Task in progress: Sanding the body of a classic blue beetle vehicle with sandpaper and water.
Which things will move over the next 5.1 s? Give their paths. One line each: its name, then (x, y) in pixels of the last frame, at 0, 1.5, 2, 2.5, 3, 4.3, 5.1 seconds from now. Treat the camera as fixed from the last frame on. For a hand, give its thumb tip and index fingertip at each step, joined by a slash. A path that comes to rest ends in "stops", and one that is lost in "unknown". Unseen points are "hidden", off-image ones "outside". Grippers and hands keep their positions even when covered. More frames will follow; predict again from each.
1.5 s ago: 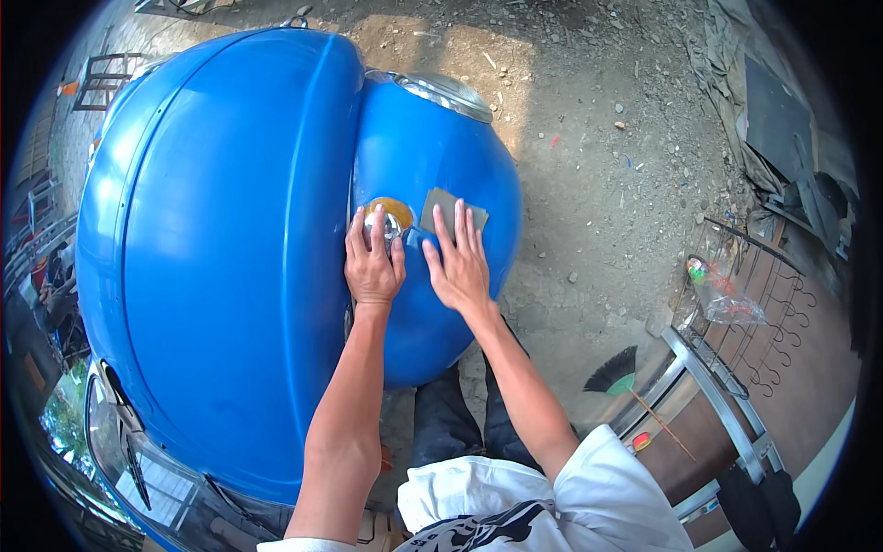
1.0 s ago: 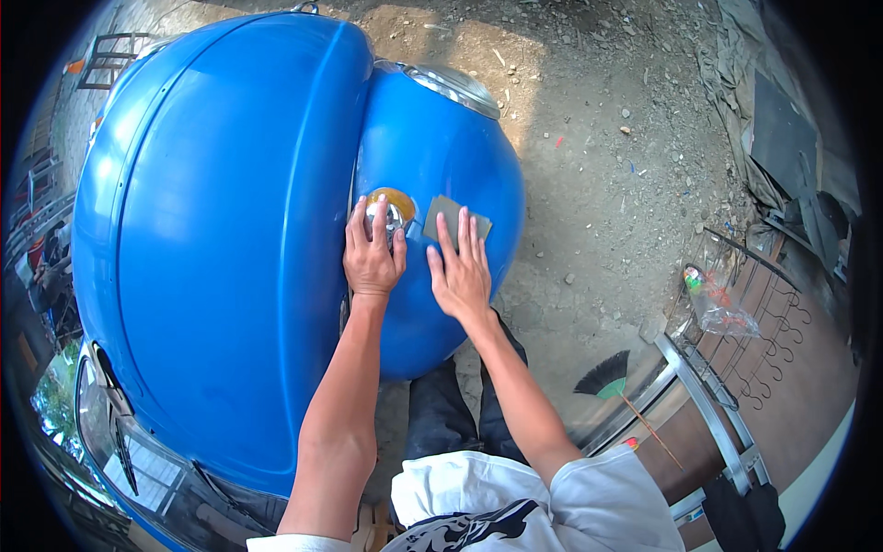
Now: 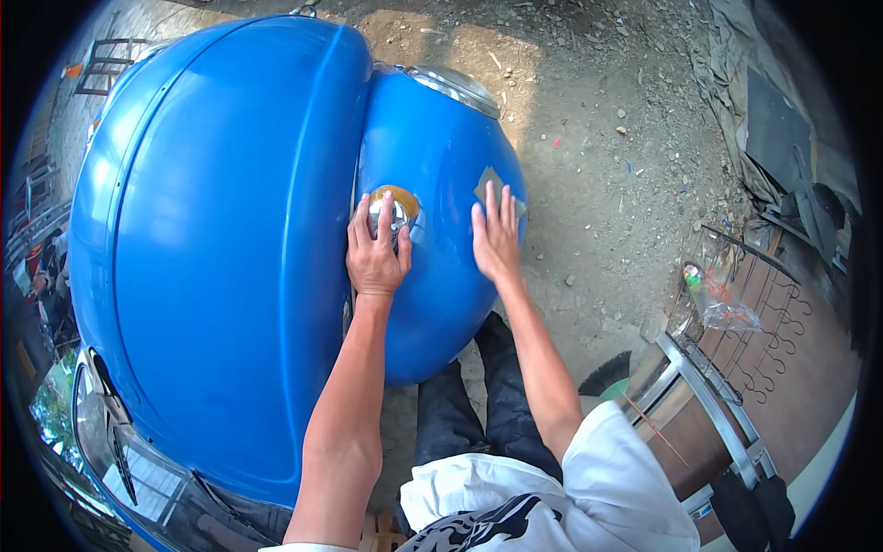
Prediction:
olive-gray sandpaper sheet: (498, 196) (518, 149) (493, 164) (499, 198) (496, 186) (490, 249) (479, 203)
left hand: (402, 224)/(391, 193) (400, 222)/(389, 188) (400, 219)/(388, 186) (404, 220)/(391, 188) (401, 220)/(388, 187) (410, 196)/(391, 165) (404, 207)/(405, 174)
right hand: (478, 214)/(496, 188) (493, 161)/(503, 144) (509, 141)/(515, 132) (503, 166)/(525, 159) (492, 158)/(516, 146) (487, 234)/(514, 213) (473, 186)/(491, 160)

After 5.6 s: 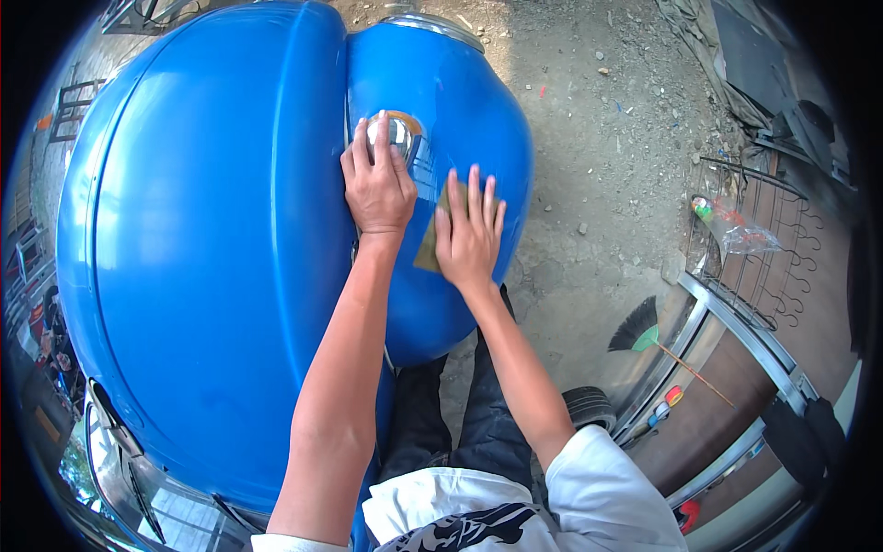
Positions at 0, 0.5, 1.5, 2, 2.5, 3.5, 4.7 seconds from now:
olive-gray sandpaper sheet: (450, 232) (480, 216) (486, 169) (494, 192) (507, 161) (503, 141) (483, 189)
right hand: (453, 194)/(467, 159) (485, 180)/(512, 153) (477, 151)/(500, 125) (466, 178)/(487, 138) (489, 150)/(507, 127) (473, 176)/(488, 145) (469, 154)/(486, 122)

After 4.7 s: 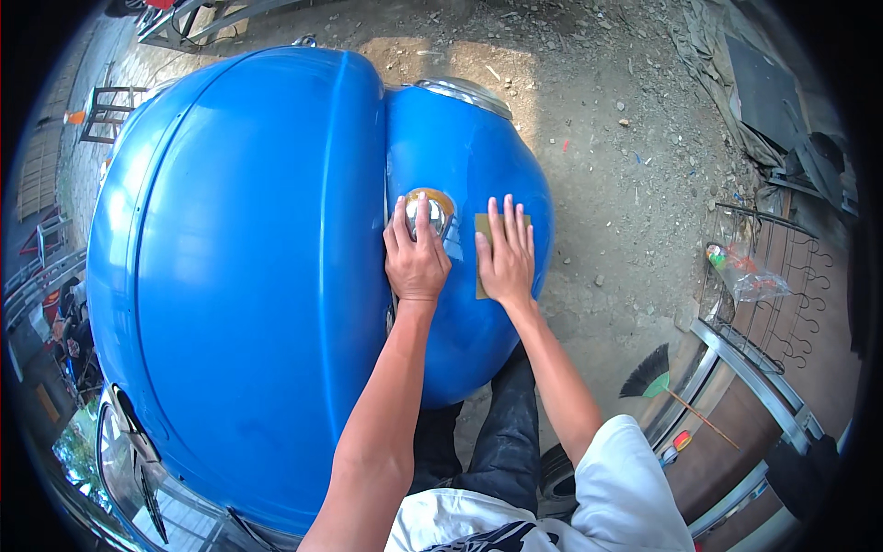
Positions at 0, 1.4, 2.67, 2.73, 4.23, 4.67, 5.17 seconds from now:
olive-gray sandpaper sheet: (501, 255) (502, 288) (494, 320) (502, 323) (483, 250) (512, 212) (527, 202)
left hand: (429, 225)/(424, 194) (434, 202)/(429, 171) (418, 265)/(416, 234) (418, 266)/(415, 234) (420, 297)/(405, 265) (422, 304)/(405, 271) (426, 298)/(408, 264)
right hand: (489, 222)/(506, 190) (488, 274)/(517, 248) (505, 291)/(532, 266) (503, 302)/(531, 276) (474, 220)/(489, 192) (488, 216)/(503, 188) (522, 195)/(527, 175)

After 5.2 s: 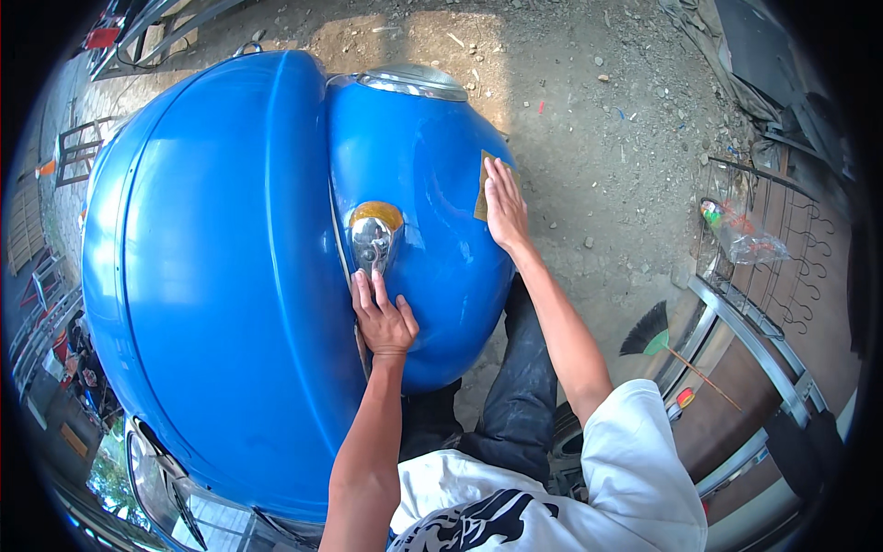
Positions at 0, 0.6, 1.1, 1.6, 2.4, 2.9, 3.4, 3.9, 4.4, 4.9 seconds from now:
olive-gray sandpaper sheet: (493, 188) (483, 202) (479, 149) (475, 161) (477, 144) (476, 144) (475, 126) stops
left hand: (397, 301)/(372, 274) (367, 198)/(343, 181) (377, 127)/(349, 103) (380, 124)/(350, 101) unknown
right hand: (485, 182)/(491, 158) (470, 194)/(477, 169) (462, 170)/(464, 149) (450, 161)/(461, 143) (462, 135)/(465, 129) (464, 151)/(462, 138) (463, 129)/(462, 127) stops

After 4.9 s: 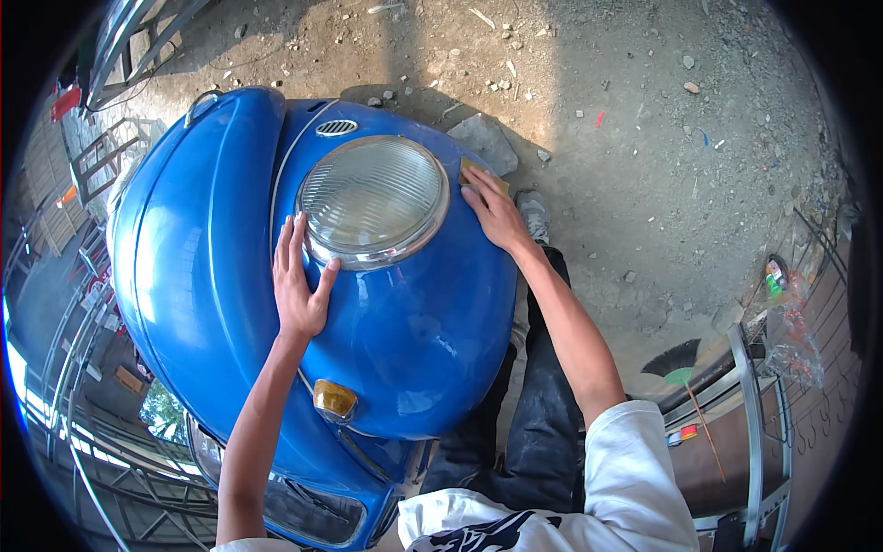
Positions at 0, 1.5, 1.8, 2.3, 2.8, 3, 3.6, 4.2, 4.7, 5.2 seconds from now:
olive-gray sandpaper sheet: (481, 181) (477, 235) (477, 198) (469, 261) (341, 308) (409, 333) (319, 258) (394, 332) (429, 330) (363, 265)
right hand: (466, 190)/(467, 177) (464, 242)/(460, 217) (466, 204)/(460, 184) (454, 284)/(450, 247) (347, 351)/(330, 323) (405, 357)/(386, 325) (344, 299)/(326, 265) (403, 356)/(386, 330) (421, 339)/(395, 310) (356, 281)/(334, 247)

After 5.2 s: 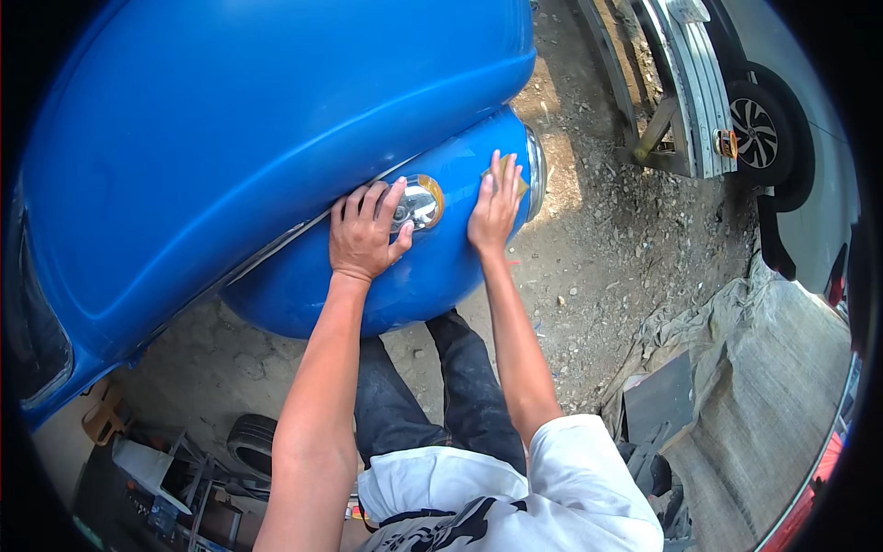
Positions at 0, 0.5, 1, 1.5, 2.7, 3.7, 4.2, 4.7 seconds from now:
olive-gray sandpaper sheet: (505, 182) (519, 128) (486, 163) (515, 158) (511, 144) (521, 182) (506, 166) (396, 329)
left hand: (407, 222)/(402, 180) (414, 219)/(410, 178) (404, 225)/(398, 184) (403, 226)/(398, 186) (416, 221)/(413, 179) (411, 217)/(408, 176) (417, 207)/(413, 167) (343, 341)/(331, 312)
right hand: (488, 178)/(498, 152) (506, 131)/(509, 116) (481, 157)/(490, 133) (492, 160)/(506, 137) (493, 147)/(509, 132) (496, 174)/(511, 150) (483, 187)/(487, 158) (417, 313)/(394, 296)

